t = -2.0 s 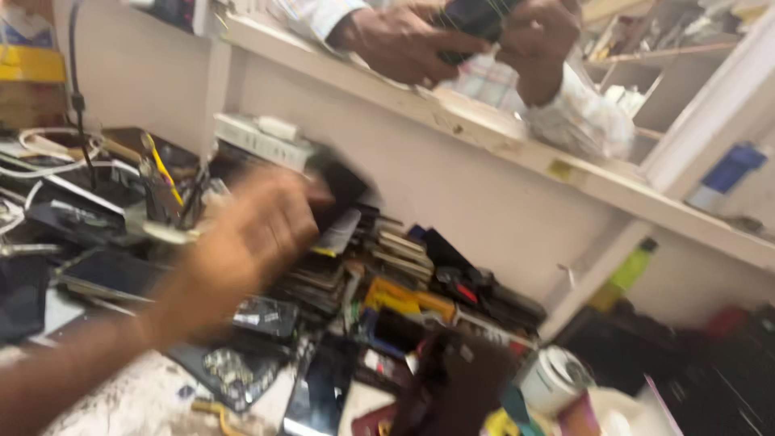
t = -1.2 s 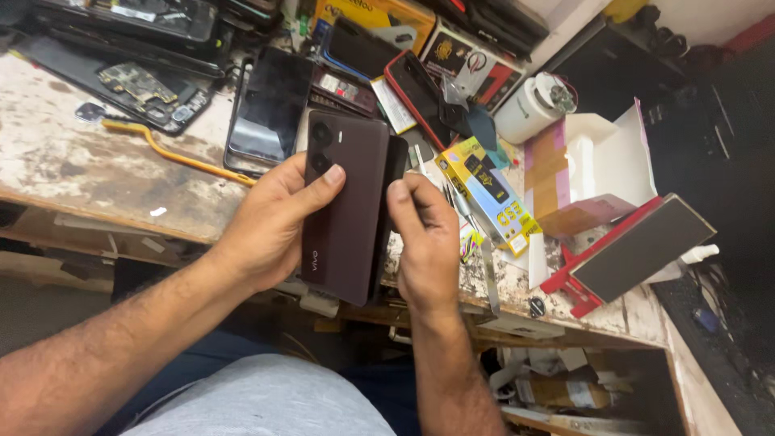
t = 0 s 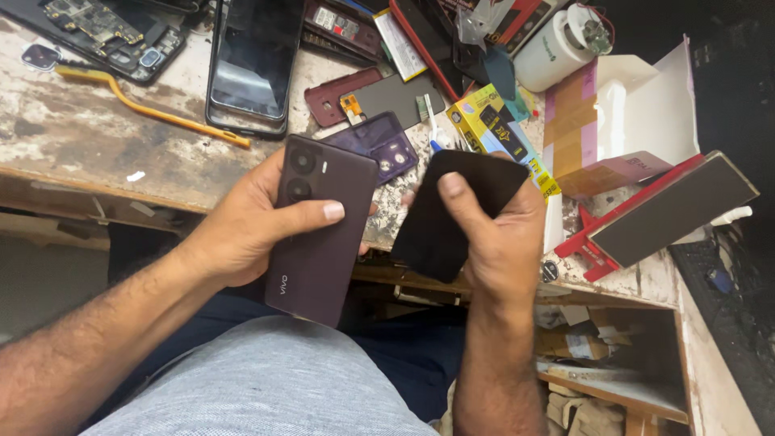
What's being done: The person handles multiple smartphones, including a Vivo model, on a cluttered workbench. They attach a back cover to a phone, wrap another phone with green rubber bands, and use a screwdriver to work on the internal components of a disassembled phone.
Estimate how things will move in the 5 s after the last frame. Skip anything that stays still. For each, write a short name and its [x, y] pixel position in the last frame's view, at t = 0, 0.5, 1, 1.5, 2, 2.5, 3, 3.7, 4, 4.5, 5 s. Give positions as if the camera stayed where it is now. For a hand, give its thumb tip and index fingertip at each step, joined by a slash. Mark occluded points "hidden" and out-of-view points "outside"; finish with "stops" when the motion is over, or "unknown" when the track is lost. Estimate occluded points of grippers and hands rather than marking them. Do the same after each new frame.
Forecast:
maroon Vivo phone body: [320, 230] [311, 222] [255, 153] [241, 163] [245, 162] [257, 144] [311, 282] [313, 277] [317, 282] [317, 286] [313, 292]
maroon Vivo back cover: [320, 230] [311, 222] [255, 153] [241, 163] [245, 162] [257, 144] [311, 282] [313, 277] [317, 282] [317, 286] [313, 292]
black ESD plastic card: [454, 212] [439, 212] [417, 256] [405, 255] [400, 253] [353, 279] [407, 253] [430, 252] [427, 256] [423, 259] [423, 264]
left hand: [334, 204]/[343, 165] [325, 195]/[332, 143] [260, 127]/[264, 95] [261, 159]/[259, 121] [269, 167]/[254, 106] [249, 113]/[241, 64] [310, 261]/[348, 250] [329, 269]/[350, 240] [330, 278]/[348, 247] [333, 286]/[348, 254] [324, 300]/[344, 277]
right hand: [446, 175]/[447, 164] [413, 189]/[407, 178] [382, 242]/[383, 233] [376, 243]/[376, 233] [377, 240]/[378, 228] [339, 260]/[337, 252] [384, 248]/[382, 239] [397, 237]/[399, 227] [393, 239]/[396, 232] [391, 240]/[394, 233] [390, 265]/[397, 259]

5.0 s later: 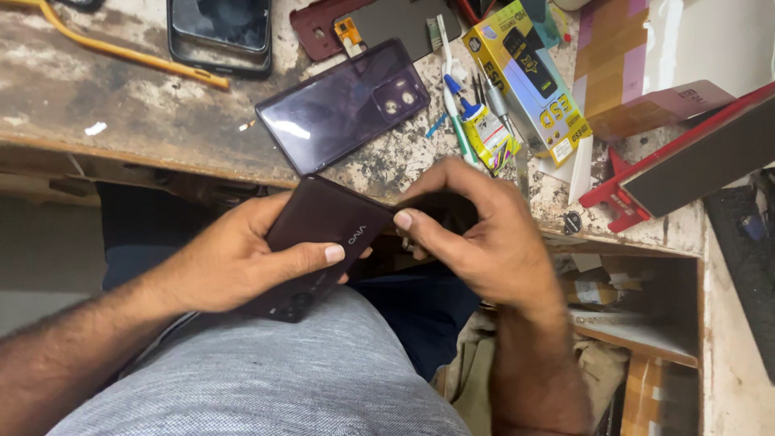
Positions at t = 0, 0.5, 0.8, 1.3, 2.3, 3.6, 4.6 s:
maroon Vivo phone body: [317, 248] [321, 268] [321, 274] [314, 286] [278, 255] [326, 277] [325, 283]
maroon Vivo back cover: [317, 248] [321, 268] [321, 274] [314, 286] [278, 255] [326, 277] [325, 283]
black ESD plastic card: [438, 216] [427, 241] [431, 236] [425, 238] [370, 295] [458, 250] [433, 223]
left hand: [330, 256]/[351, 231] [347, 280]/[369, 261] [354, 291]/[371, 273] [306, 298]/[315, 276] [301, 209]/[314, 184] [312, 190]/[386, 245] [336, 195]/[395, 261]
right hand: [402, 217]/[409, 210] [383, 225]/[394, 218] [374, 236]/[387, 204] [387, 258]/[394, 243] [339, 277]/[347, 271] [417, 228]/[423, 219] [390, 212]/[393, 199]

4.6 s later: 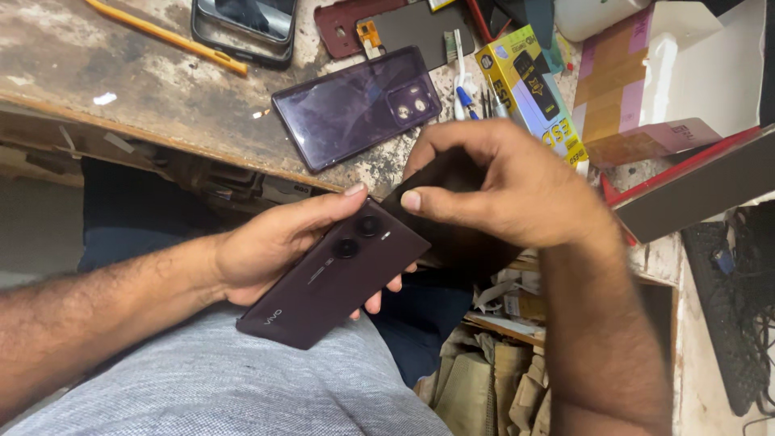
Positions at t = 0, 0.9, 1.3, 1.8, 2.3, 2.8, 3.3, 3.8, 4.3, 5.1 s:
maroon Vivo phone body: [334, 274] [335, 281] [342, 294] [331, 296] [333, 297] [320, 323] [328, 206] [326, 162] [327, 166] [287, 133]
maroon Vivo back cover: [334, 274] [335, 281] [342, 296] [331, 299] [333, 299] [320, 325] [328, 206] [326, 162] [326, 172] [301, 164]
black ESD plastic card: [454, 218] [465, 213] [413, 180] [384, 194] [360, 203] [427, 137] [517, 15] [504, 71] stops
left hand: [353, 186]/[404, 257] [368, 194]/[406, 270] [370, 225]/[416, 282] [361, 226]/[408, 282] [360, 231]/[409, 283] [368, 265]/[404, 309] [305, 145]/[396, 193] [275, 93]/[378, 114] [279, 126]/[374, 138] [215, 82]/[329, 96]
right hand: [409, 205]/[411, 194] [398, 207]/[399, 195] [404, 209]/[399, 194] [380, 217]/[378, 203] [373, 227]/[351, 217] [313, 294]/[303, 284] outside [425, 111]/[434, 80] [411, 125]/[423, 100] [319, 170]/[340, 131]

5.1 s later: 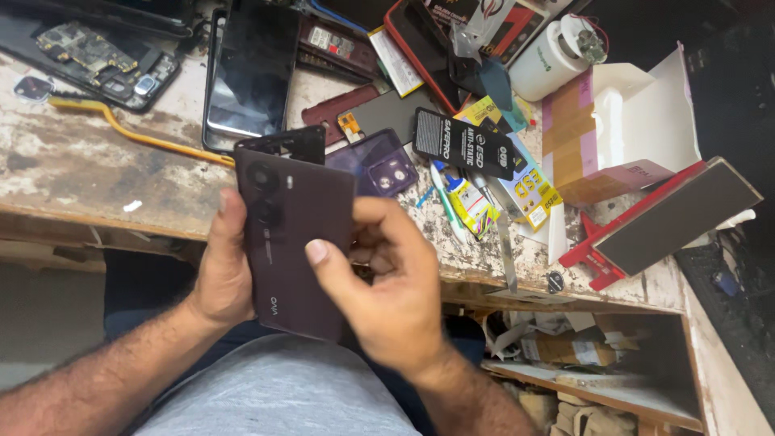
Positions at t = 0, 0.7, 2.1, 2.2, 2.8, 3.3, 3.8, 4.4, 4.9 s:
maroon Vivo phone body: [285, 218] [171, 130] [132, 126] [128, 124] [174, 131] [182, 126] [167, 98] [251, 111] [209, 147]
maroon Vivo back cover: [297, 246] [187, 238] [140, 259] [141, 257] [180, 246] [210, 229] [206, 224] [301, 230] [229, 281]
left hand: [224, 189]/[319, 181] [46, 151]/[234, 72] [16, 131]/[191, 41] [66, 129]/[193, 33] [74, 160]/[236, 71] outside/[259, 83] [0, 215]/[255, 76] [139, 192]/[313, 105] [113, 194]/[266, 78]
right hand: [312, 249]/[327, 214] [267, 323]/[270, 268] [300, 297]/[281, 272] [300, 295]/[282, 273] [272, 291]/[258, 255] [278, 290]/[273, 252] [260, 313]/[254, 278] [279, 275]/[279, 236] [220, 308]/[211, 256]

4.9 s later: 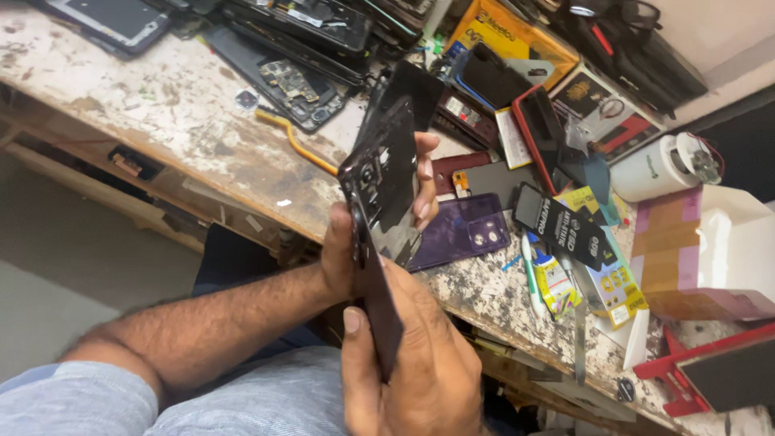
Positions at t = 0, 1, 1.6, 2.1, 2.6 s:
maroon Vivo phone body: [385, 182] [309, 163] [333, 173] [396, 114] [352, 112]
maroon Vivo back cover: [375, 291] [435, 232] [430, 246] hidden hidden
left hand: [328, 201]/[432, 139] [265, 116]/[365, 139] [349, 126]/[401, 143] [394, 73]/[445, 110] [345, 48]/[407, 89]
right hand: [354, 310]/[377, 267] [425, 283]/[449, 202] [519, 251]/[531, 235] unknown

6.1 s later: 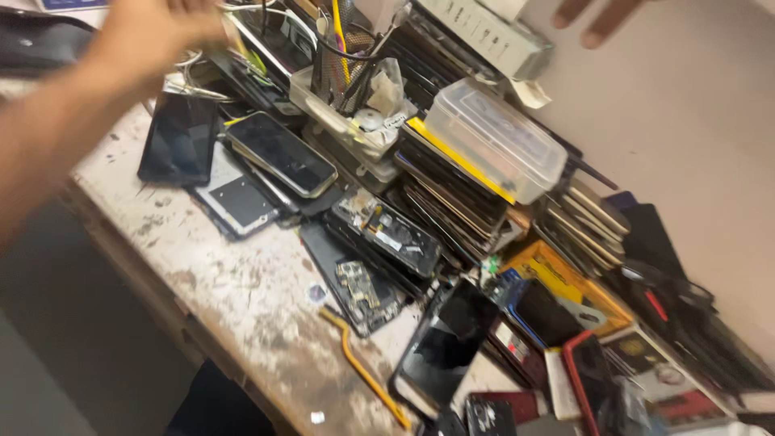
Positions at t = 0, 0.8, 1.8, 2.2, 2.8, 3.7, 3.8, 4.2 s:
yellow rubber band: hidden outside [320, 434] stops
right hand: [467, 392]/[495, 379] [407, 432]/[413, 394] [404, 374]/[419, 363] [415, 388]/[435, 361] outside outside outside outside

